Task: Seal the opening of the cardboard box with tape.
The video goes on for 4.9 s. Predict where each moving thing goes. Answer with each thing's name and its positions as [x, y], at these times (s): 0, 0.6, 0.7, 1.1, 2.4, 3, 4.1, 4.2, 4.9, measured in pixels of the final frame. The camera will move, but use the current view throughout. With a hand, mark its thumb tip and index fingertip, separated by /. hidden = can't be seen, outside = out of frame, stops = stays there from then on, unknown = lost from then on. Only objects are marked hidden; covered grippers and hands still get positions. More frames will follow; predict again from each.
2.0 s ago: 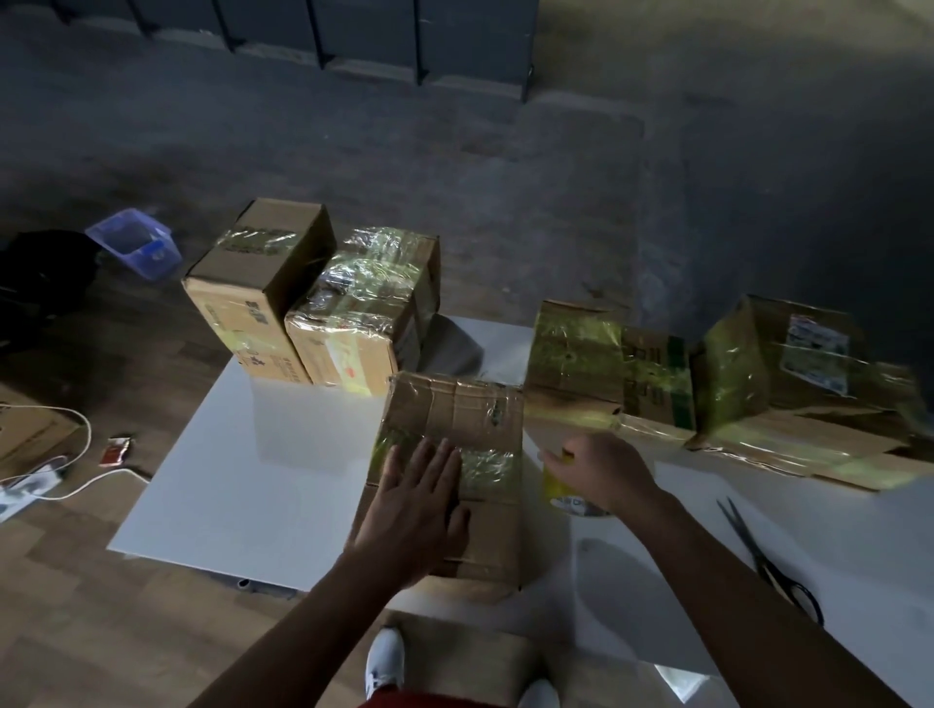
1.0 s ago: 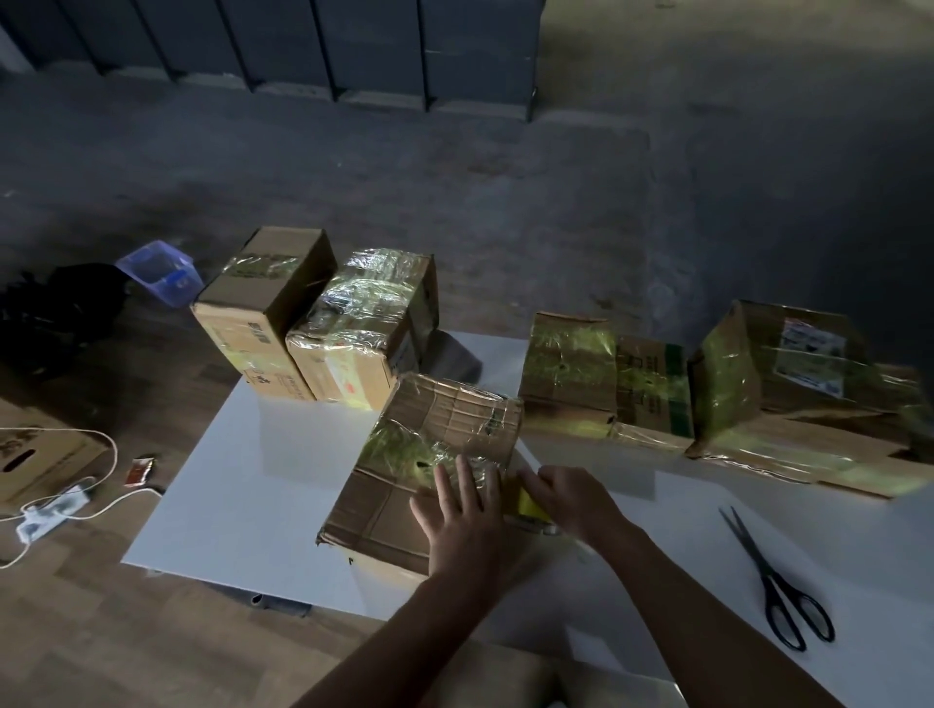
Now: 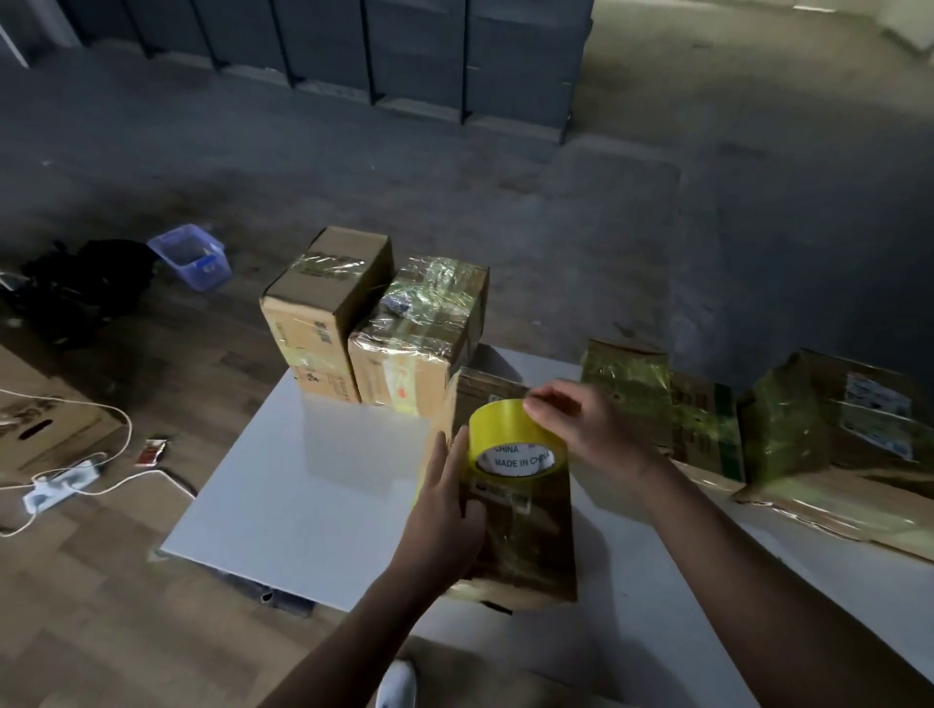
brown cardboard box with creased flaps: [504, 496] [477, 493] [476, 494] [473, 486] [473, 480] [476, 493] [506, 504] stops
yellow tape roll: [514, 442] [511, 454] [514, 452] [541, 456] [580, 509] [531, 455] [536, 471] [536, 470] [634, 529]
left hand: [475, 496]/[467, 417] [456, 478]/[433, 413] [491, 485]/[464, 413] [499, 493]/[463, 423] [524, 504]/[512, 451] [477, 485]/[476, 430] [482, 496]/[484, 431] [499, 499]/[488, 435] [503, 517]/[507, 456]
right hand: [524, 405]/[521, 413] [496, 408]/[512, 437] [505, 404]/[520, 437] [537, 412]/[543, 445] [577, 471]/[598, 507] [530, 420]/[526, 430] [516, 425]/[544, 456] [534, 430]/[548, 463] [601, 484]/[645, 509]

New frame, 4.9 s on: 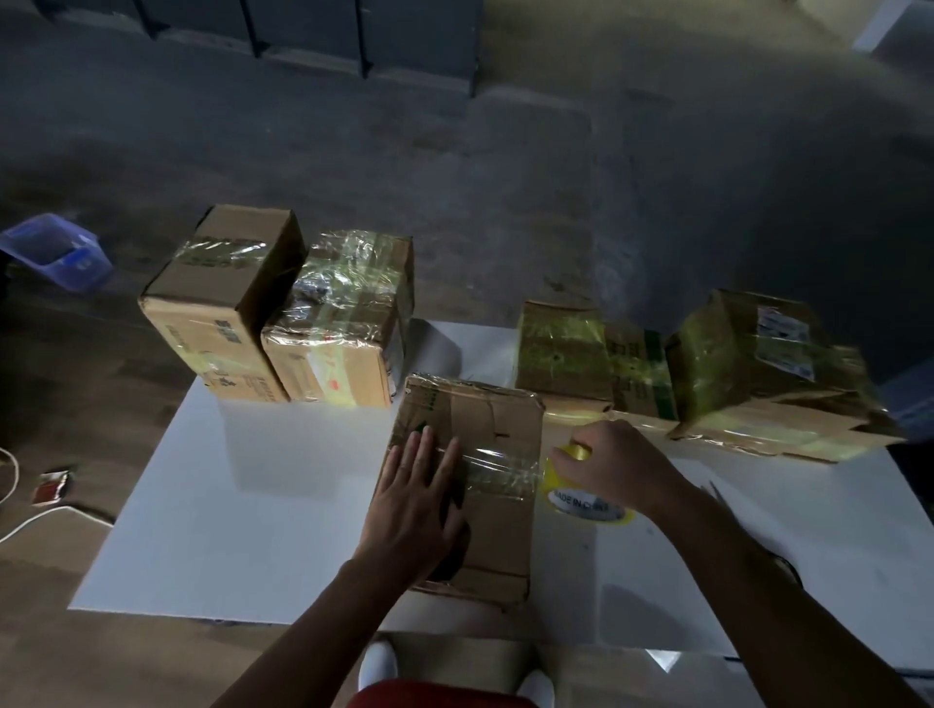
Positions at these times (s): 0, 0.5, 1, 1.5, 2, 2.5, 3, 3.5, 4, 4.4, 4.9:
brown cardboard box with creased flaps: [464, 485] [456, 486] [463, 473] [450, 468] [462, 480] [448, 472] [459, 483] [445, 482] [445, 479] stops
yellow tape roll: [587, 489] [586, 508] [587, 518] [569, 504] [517, 426] [469, 426] [501, 444] [453, 440] [484, 447] [509, 444] [583, 475]
left hand: [458, 499]/[454, 436] [481, 516]/[502, 451] [532, 518]/[518, 450] [519, 496]/[511, 436] [466, 447]/[465, 392] [417, 438]/[431, 367] [413, 459]/[426, 393] [417, 465]/[405, 410] [462, 474]/[439, 410] [468, 485]/[439, 418] [473, 483]/[454, 422]
right hand: [551, 450]/[595, 468] [551, 473]/[588, 492] [556, 476]/[586, 501] [548, 466]/[564, 483] [497, 367]/[524, 400] [477, 378]/[473, 404] [490, 387]/[498, 417] [457, 403]/[456, 423] [479, 396]/[489, 430] [502, 401]/[515, 434] [555, 432]/[602, 459]

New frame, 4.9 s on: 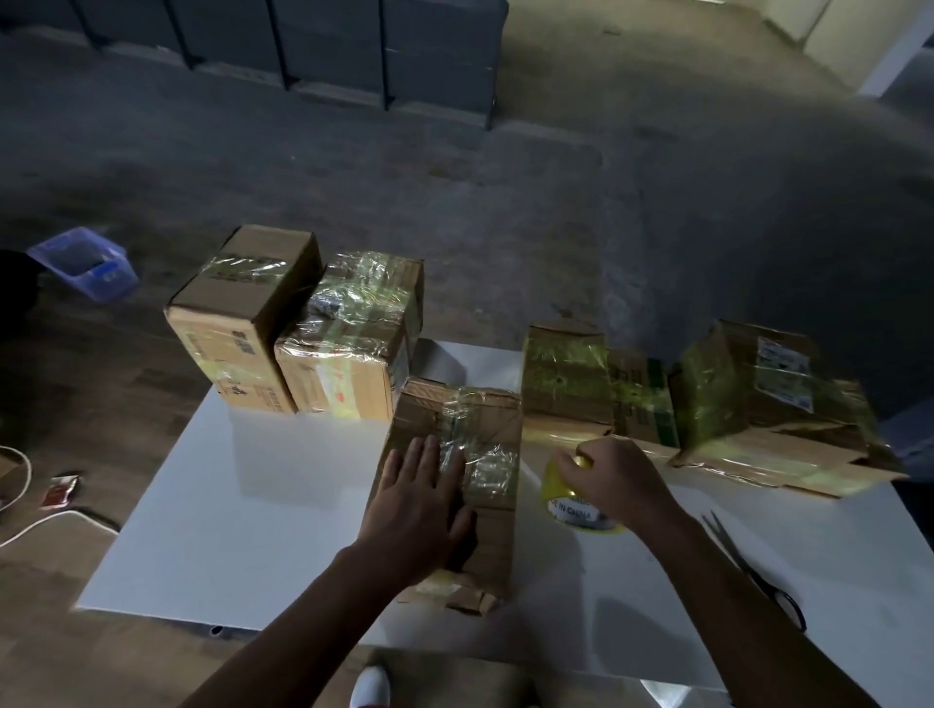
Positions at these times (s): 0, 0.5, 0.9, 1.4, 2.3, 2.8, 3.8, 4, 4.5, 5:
brown cardboard box with creased flaps: [450, 489] [451, 487] [438, 484] [490, 502] [480, 501] [474, 497] [473, 494] [474, 494] [446, 490] [432, 490]
yellow tape roll: [581, 495] [555, 504] [545, 504] [506, 454] [540, 490] [520, 488] [618, 534] [595, 535] [544, 557] [523, 571]
left hand: [474, 498]/[458, 438] [528, 509]/[490, 446] [498, 504]/[492, 448] [423, 477]/[435, 428] [448, 504]/[430, 427] [482, 518]/[471, 455] [506, 521]/[498, 464] [530, 537]/[496, 466] [515, 546]/[488, 470] [480, 543]/[474, 481]
right hand: [555, 452]/[600, 479] [533, 461]/[565, 495] [528, 459]/[548, 494] [501, 412]/[493, 417] [520, 437]/[564, 463] [539, 461]/[538, 486] [596, 487]/[644, 520] [574, 497]/[610, 531] [537, 521]/[551, 552] [516, 529]/[524, 556]

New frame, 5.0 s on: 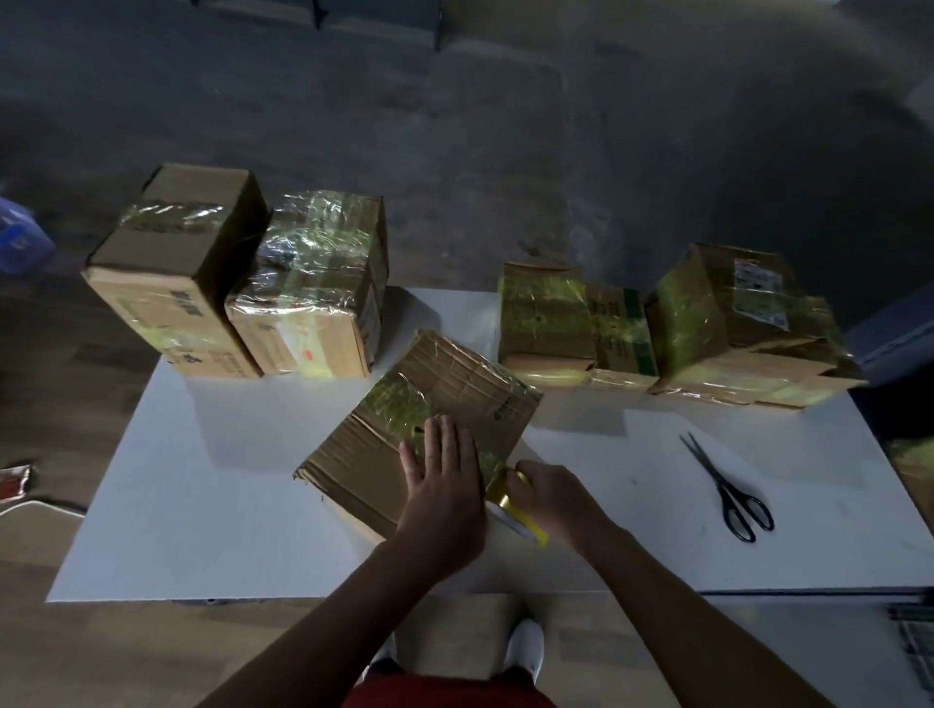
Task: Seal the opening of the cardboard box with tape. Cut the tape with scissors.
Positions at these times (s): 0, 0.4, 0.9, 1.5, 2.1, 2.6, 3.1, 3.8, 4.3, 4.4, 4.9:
yellow tape roll: [517, 509] [509, 518] [482, 527] [482, 527] [482, 527] [482, 527] [482, 527] [460, 554] stops
black-handled scissors: [725, 488] [725, 488] [725, 488] [718, 486] [591, 480] [534, 460] [528, 499] [560, 504] [548, 506] [534, 507] [516, 504]
left hand: [473, 489]/[461, 429] [474, 495]/[484, 425] [685, 508]/[682, 481] [703, 518]/[699, 504] [528, 465]/[502, 426] [460, 505]/[463, 462] [440, 531]/[429, 525] [475, 535]/[412, 509] [476, 546]/[431, 509] stops
right hand: [507, 472]/[518, 496] [510, 487]/[518, 510] [696, 490]/[686, 499] [728, 506]/[731, 494] [607, 512]/[600, 494] [553, 494]/[540, 473] [544, 526]/[530, 506] [579, 534]/[563, 515] [566, 523]/[558, 517] [551, 526]/[555, 531] [533, 526]/[532, 515]

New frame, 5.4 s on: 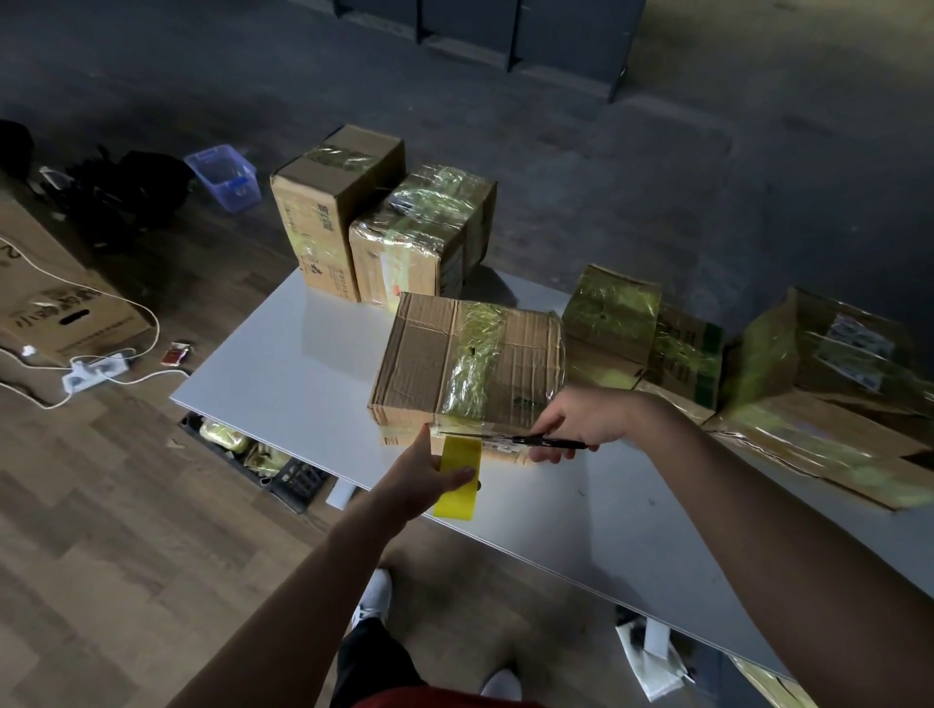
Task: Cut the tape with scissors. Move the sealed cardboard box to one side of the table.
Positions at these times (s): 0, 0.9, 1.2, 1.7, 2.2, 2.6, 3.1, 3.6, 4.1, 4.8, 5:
yellow tape roll: [458, 479] [457, 477] [455, 480] [455, 479] [455, 489] [534, 512] [650, 514] [674, 514] [653, 506] stops
black-handled scissors: [518, 439] [521, 439] [517, 439] [520, 440] [535, 453] [601, 490] [703, 546] [708, 512] [717, 516] stops
left hand: [472, 474]/[445, 423] [467, 476]/[452, 428] [467, 478]/[445, 425] [468, 478]/[439, 419] [468, 491]/[437, 447] [553, 529]/[534, 493] [667, 517]/[627, 449] [666, 494]/[630, 478] [627, 442]/[625, 449] [477, 425]/[488, 400] [479, 432]/[496, 393]
right hand: [523, 453]/[525, 452] [528, 455]/[525, 451] [520, 457]/[524, 455] [522, 462]/[523, 449] [544, 482]/[537, 460] [614, 524]/[610, 501] [719, 570]/[739, 578] [730, 545]/[730, 527] [651, 436]/[646, 412] [525, 380]/[526, 380] [519, 379]/[528, 376]

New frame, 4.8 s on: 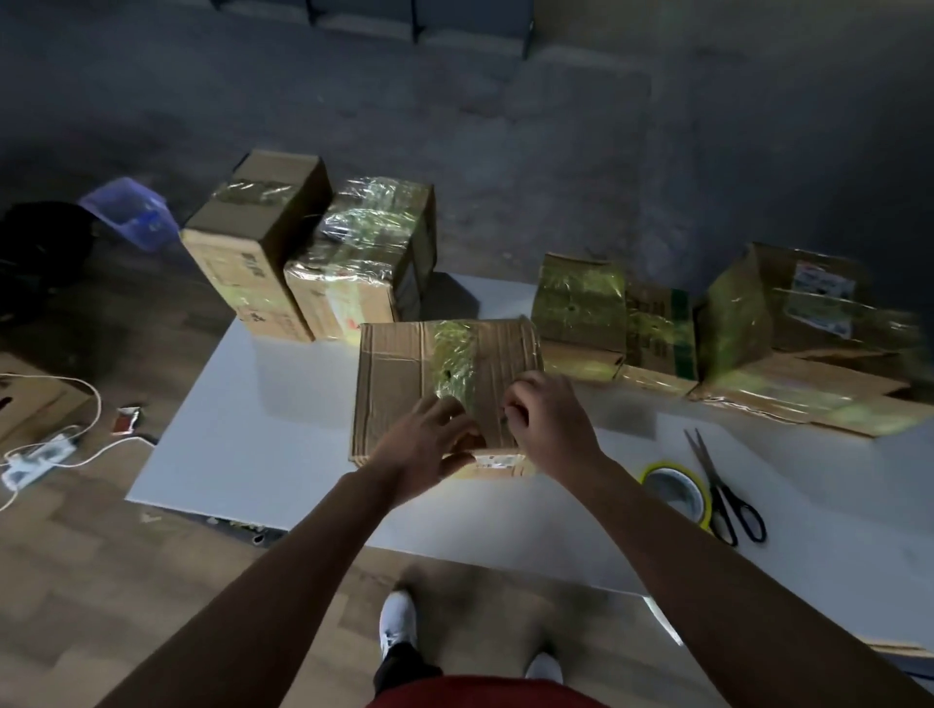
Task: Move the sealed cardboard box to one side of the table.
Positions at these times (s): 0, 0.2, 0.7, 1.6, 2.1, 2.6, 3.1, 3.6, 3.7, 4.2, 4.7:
brown cardboard box with creased flaps: [445, 391] [444, 391] [447, 401] [463, 447] [468, 442] [464, 415] [452, 385] [475, 356] [479, 343] [469, 324] [482, 277]
left hand: [472, 462]/[477, 432] [474, 467]/[483, 421] [464, 378]/[464, 320] [451, 416]/[429, 434] [408, 378]/[450, 405] [434, 370]/[428, 398] [410, 342]/[402, 362] [426, 315]/[421, 334] [431, 303]/[421, 314] [471, 383]/[503, 323] [472, 325]/[511, 275]
right hand: [511, 405]/[512, 403] [504, 404]/[512, 397] [510, 410]/[526, 379] [486, 423]/[560, 379] [497, 419]/[503, 435] [507, 386]/[516, 401] [465, 366]/[514, 362] [551, 333]/[546, 327] [557, 341]/[550, 329] [564, 351]/[561, 330] [563, 343]/[554, 315]

